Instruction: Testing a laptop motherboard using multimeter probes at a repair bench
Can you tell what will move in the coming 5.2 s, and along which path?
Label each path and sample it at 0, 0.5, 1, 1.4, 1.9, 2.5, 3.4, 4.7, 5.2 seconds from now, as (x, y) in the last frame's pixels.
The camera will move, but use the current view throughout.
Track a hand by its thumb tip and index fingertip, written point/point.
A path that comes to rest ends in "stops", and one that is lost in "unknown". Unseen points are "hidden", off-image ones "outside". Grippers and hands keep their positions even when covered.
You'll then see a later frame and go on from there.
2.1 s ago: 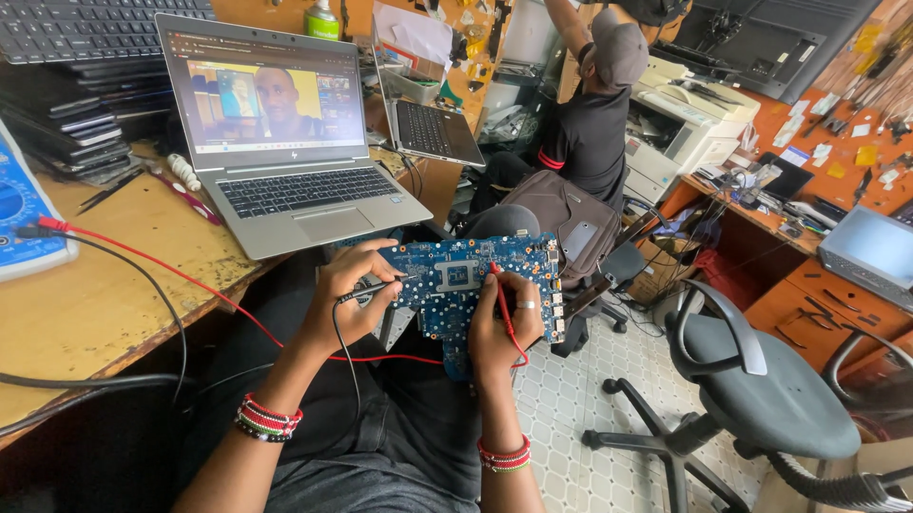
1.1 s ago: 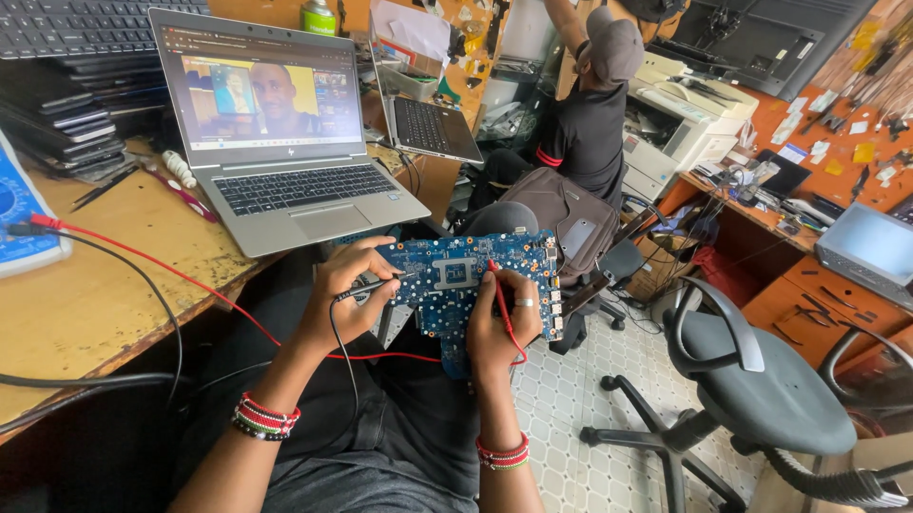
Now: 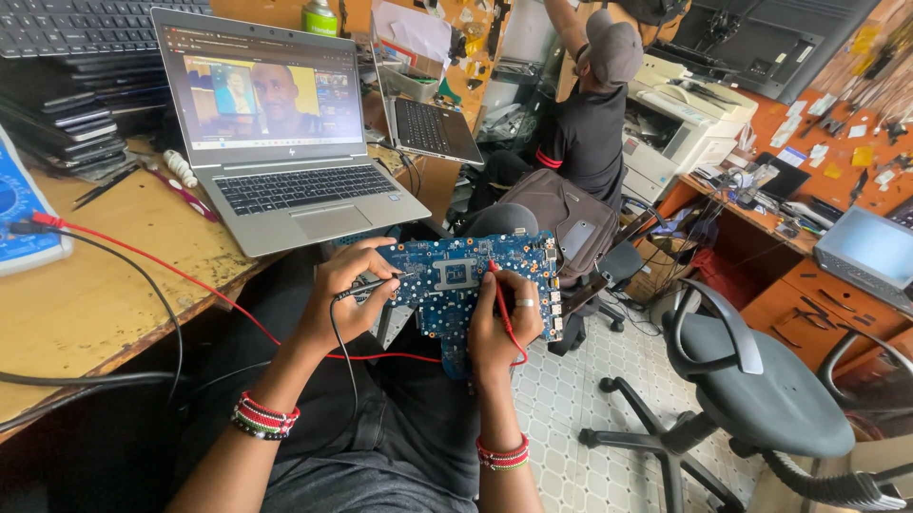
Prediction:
black multimeter probe: (364, 286) (364, 286) (381, 305) (406, 328) (402, 323) stops
left hand: (398, 279)/(386, 284) (398, 281)/(386, 284) (412, 311)/(403, 311) (426, 342)/(417, 338) (424, 336)/(414, 333) stops

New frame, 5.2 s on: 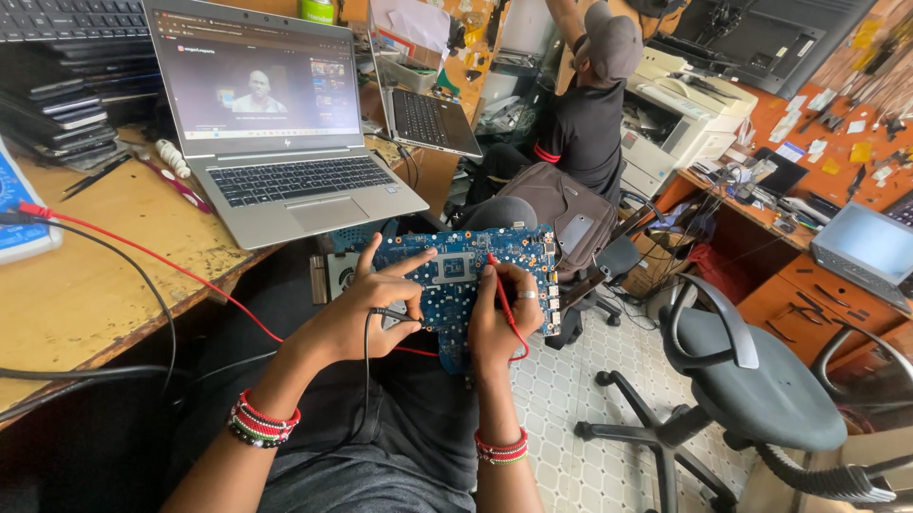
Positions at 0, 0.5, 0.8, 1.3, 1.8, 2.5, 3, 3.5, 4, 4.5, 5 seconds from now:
black multimeter probe: (397, 315) (397, 314) (397, 312) (353, 264) (356, 267) (358, 268) (357, 267) (360, 280) (398, 323) stops
left hand: (419, 329)/(412, 327) (422, 331)/(412, 325) (422, 325)/(413, 322) (388, 253)/(379, 251) (387, 256)/(380, 255) (387, 256)/(380, 257) (386, 256)/(380, 257) (399, 273)/(389, 275) (421, 333)/(414, 329) stops

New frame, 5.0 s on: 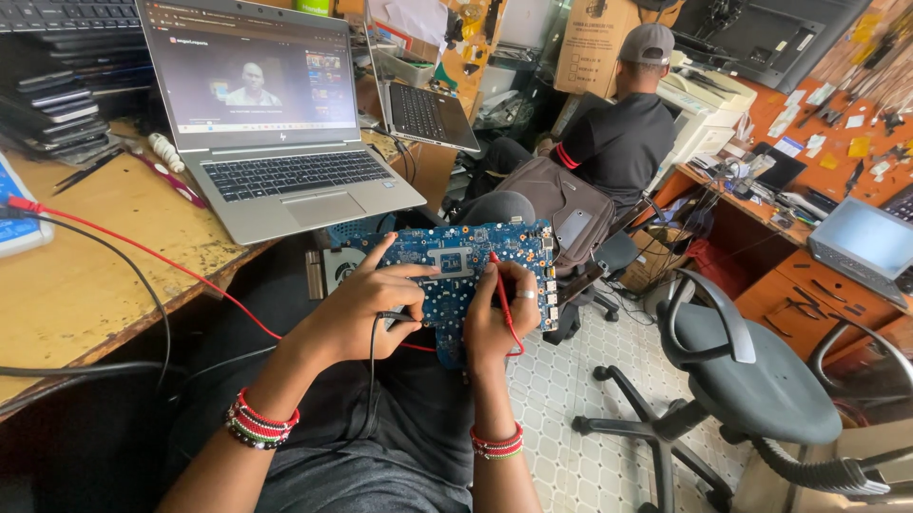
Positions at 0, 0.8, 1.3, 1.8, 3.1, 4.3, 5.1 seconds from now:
black multimeter probe: (401, 316) (394, 311) (354, 261) (358, 264) (367, 267) (374, 269) (376, 274)
left hand: (418, 326)/(411, 325) (419, 322)/(413, 320) (382, 250)/(377, 249) (387, 252)/(382, 254) (400, 252)/(392, 252) (405, 256)/(397, 253) (404, 255)/(400, 256)

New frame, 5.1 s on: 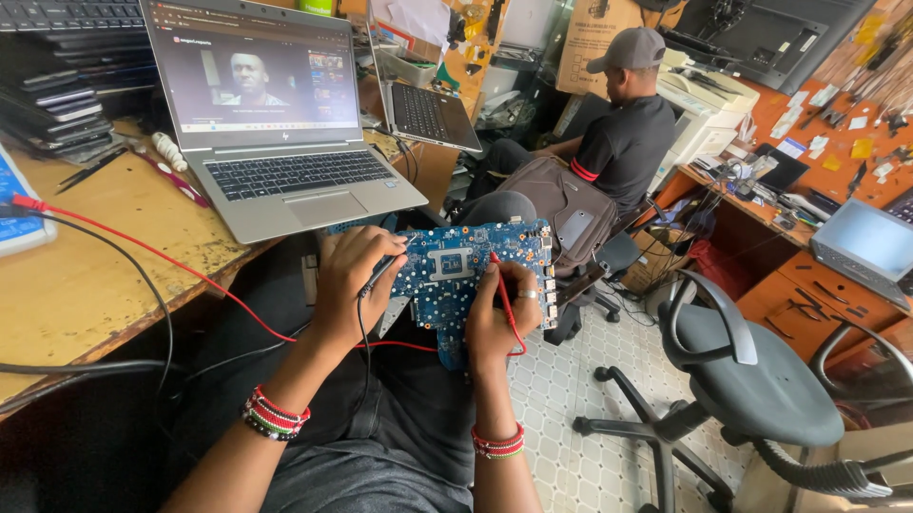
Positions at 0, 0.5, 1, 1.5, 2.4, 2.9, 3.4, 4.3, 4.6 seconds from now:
black multimeter probe: (378, 274) (378, 274) (378, 277) (383, 276) (404, 282) (397, 280) (398, 280) (383, 270) (382, 273)
left hand: (406, 255)/(401, 256) (406, 255)/(400, 256) (405, 256)/(402, 256) (410, 256)/(404, 254) (422, 269)/(415, 256) (419, 265)/(413, 252) (419, 264)/(412, 254) (409, 254)/(407, 239) (407, 255)/(406, 244)

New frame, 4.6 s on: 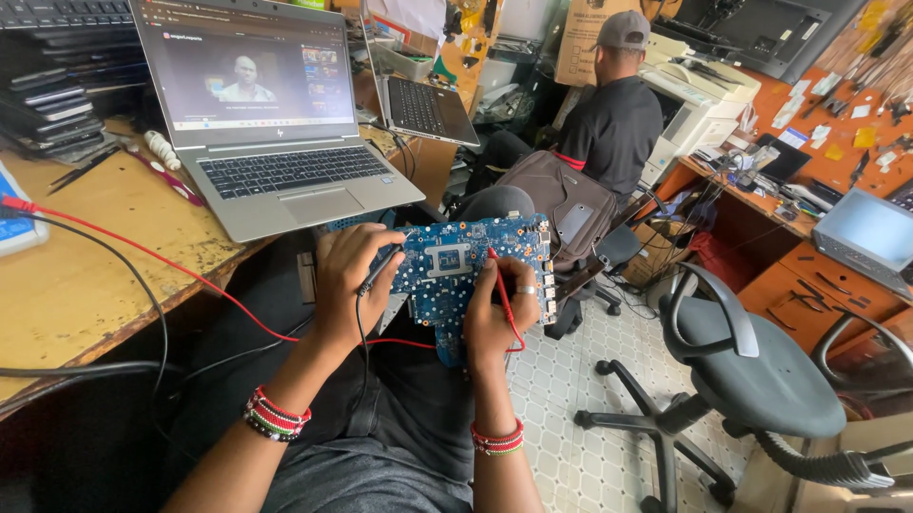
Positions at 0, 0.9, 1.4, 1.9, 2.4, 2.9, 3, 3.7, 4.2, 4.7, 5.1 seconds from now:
left hand: (403, 252)/(402, 241) (402, 253)/(413, 247) (402, 250)/(398, 245) (388, 250)/(398, 255) (391, 250)/(388, 253) (388, 247)/(389, 243) (385, 250)/(389, 244) (393, 251)/(393, 242) (392, 254)/(394, 250) stops

